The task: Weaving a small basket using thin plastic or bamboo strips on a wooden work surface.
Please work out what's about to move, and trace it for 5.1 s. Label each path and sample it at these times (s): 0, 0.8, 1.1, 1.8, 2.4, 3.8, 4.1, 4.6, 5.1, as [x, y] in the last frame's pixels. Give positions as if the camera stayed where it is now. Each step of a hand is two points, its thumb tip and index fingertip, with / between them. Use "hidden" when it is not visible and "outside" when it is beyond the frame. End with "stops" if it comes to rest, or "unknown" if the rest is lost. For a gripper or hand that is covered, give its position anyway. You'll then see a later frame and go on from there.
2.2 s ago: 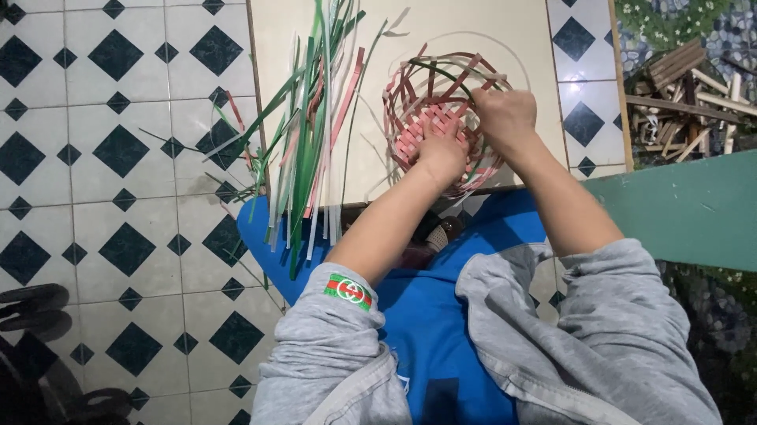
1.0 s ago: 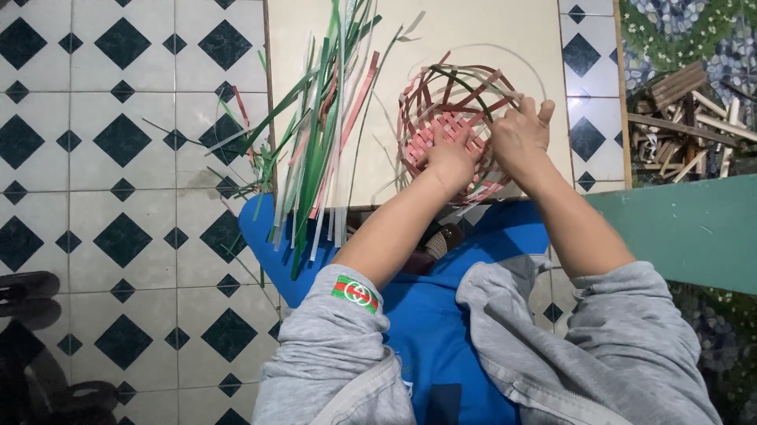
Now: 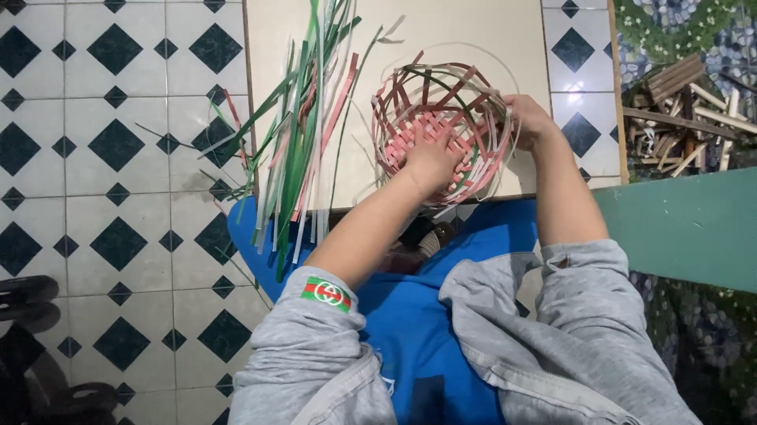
dark green weaving strip: [466, 85] [463, 104] [462, 107] [465, 106] [463, 105] [456, 107] [460, 108] [445, 93] [437, 76]
left hand: [453, 173]/[462, 153] [433, 195]/[457, 177] [435, 198]/[458, 178] [433, 196]/[457, 179] [443, 200]/[459, 176] [444, 199]/[461, 166] [428, 188]/[461, 170] [429, 186]/[456, 172] [439, 186]/[455, 175]
right hand: [482, 111]/[479, 113] [502, 108]/[499, 112] [478, 139]/[477, 137] [487, 136]/[492, 127] [479, 142]/[490, 129] [470, 134]/[476, 129] [550, 106]/[543, 95] [471, 91]/[454, 99] [458, 76]/[445, 75]

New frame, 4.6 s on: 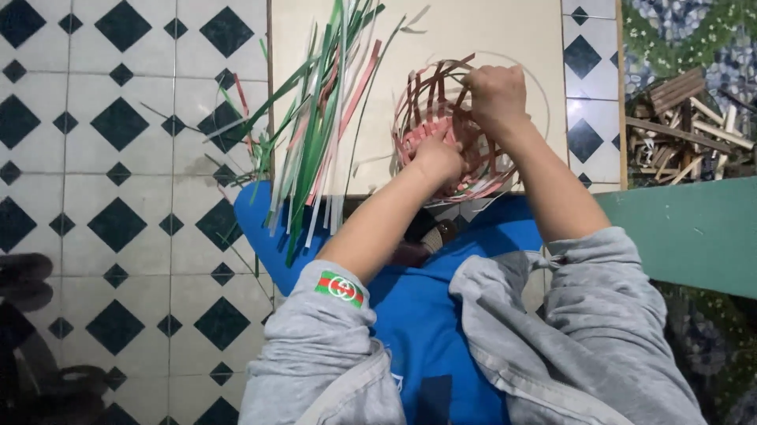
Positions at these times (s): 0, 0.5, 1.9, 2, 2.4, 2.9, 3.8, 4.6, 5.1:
dark green weaving strip: [464, 87] [459, 69] hidden hidden hidden hidden hidden [468, 105] hidden
left hand: [442, 178]/[469, 167] [452, 179]/[468, 170] [448, 176]/[449, 171] [447, 173]/[448, 171] [448, 178]/[447, 169] [472, 177]/[459, 144] [480, 192]/[466, 142] [456, 192]/[469, 163] [456, 190]/[474, 173]
right hand: [490, 87]/[472, 93] [479, 71]/[466, 69] [436, 112]/[442, 111] [438, 108]/[447, 105] [455, 105]/[456, 111] [466, 115]/[468, 121] [480, 109]/[482, 112] [485, 112]/[477, 115] [484, 114]/[481, 122]

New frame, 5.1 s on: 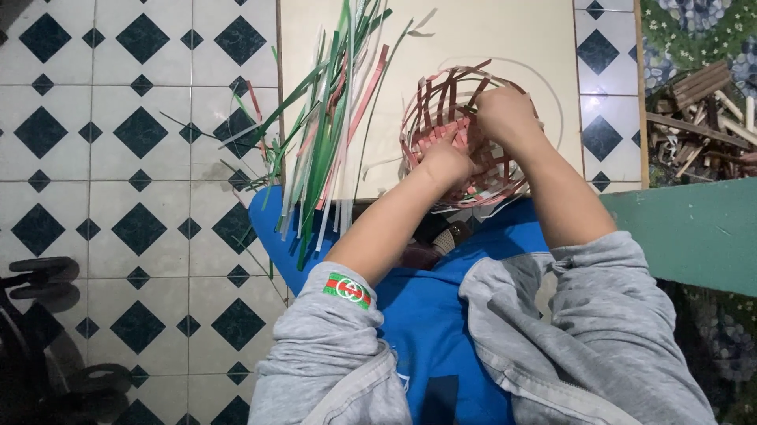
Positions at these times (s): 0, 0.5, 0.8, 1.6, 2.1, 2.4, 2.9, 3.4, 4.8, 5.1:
left hand: [464, 189]/[482, 171] [463, 180]/[467, 150] [464, 191]/[474, 163] [463, 188]/[473, 176] [447, 180]/[487, 168] [444, 177]/[492, 166] [445, 186]/[491, 169] [444, 177]/[492, 167] [446, 185]/[478, 169] [469, 170]/[482, 151]
right hand: [489, 111]/[487, 120] [489, 113]/[489, 120] [484, 111]/[485, 118] [477, 111]/[467, 109] [487, 119]/[486, 116] [510, 85]/[508, 85] [530, 100]/[524, 104] [520, 116]/[512, 107] [485, 113]/[491, 114] [504, 110]/[497, 116]

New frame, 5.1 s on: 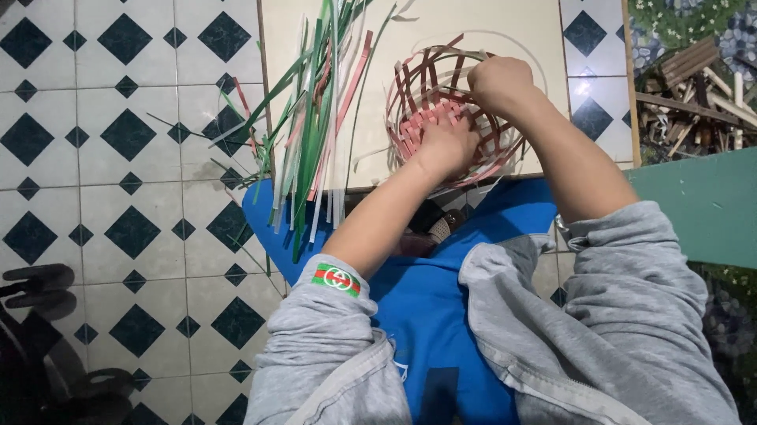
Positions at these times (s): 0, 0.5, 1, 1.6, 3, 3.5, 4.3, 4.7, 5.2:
left hand: [459, 155]/[471, 135] [455, 152]/[466, 149] [457, 148]/[467, 126] [448, 148]/[454, 159] [448, 167]/[457, 161] [455, 163]/[460, 163] [452, 163]/[461, 163] [449, 164]/[471, 161] [446, 162]/[465, 164]
right hand: [492, 93]/[485, 99] [478, 77]/[465, 82] [457, 76]/[454, 85] [484, 83]/[475, 90] [443, 61]/[443, 66] [470, 84]/[466, 86] [459, 87]/[456, 82] [473, 85]/[487, 105] [493, 98]/[486, 101]

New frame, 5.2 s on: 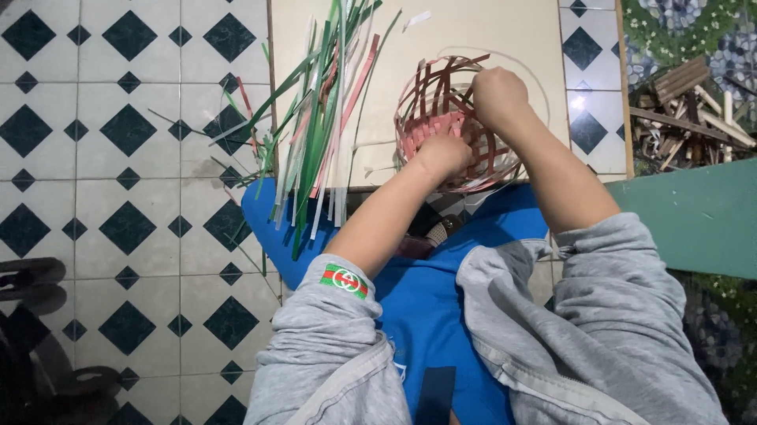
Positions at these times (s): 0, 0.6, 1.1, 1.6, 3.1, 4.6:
left hand: [448, 162]/[465, 165] [449, 173]/[453, 179] [443, 176]/[449, 168] [460, 157]/[461, 132] [458, 151]/[461, 141] [461, 147]/[459, 150]
right hand: [494, 101]/[487, 105] [499, 85]/[492, 85] [468, 94]/[470, 104] [481, 107]/[478, 109] [472, 104]/[470, 106] [489, 105]/[489, 109]

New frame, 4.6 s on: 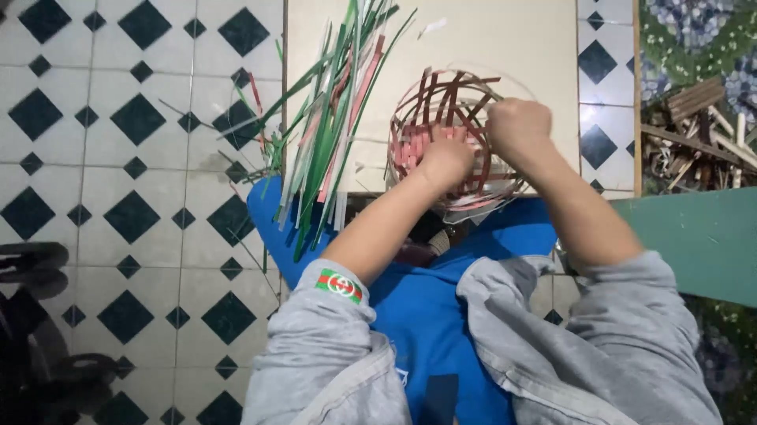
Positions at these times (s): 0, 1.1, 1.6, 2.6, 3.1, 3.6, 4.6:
left hand: [467, 162]/[465, 164] [452, 152]/[448, 154] [458, 150]/[453, 152] [459, 151]/[461, 152] [449, 148]/[452, 150] [447, 157]/[460, 129] [451, 154]/[452, 157]
right hand: [497, 122]/[498, 127] [461, 116]/[460, 108] [456, 105]/[459, 105] [430, 122]/[428, 112] [414, 96]/[413, 96] [441, 96]/[448, 101] [475, 112]/[475, 110]

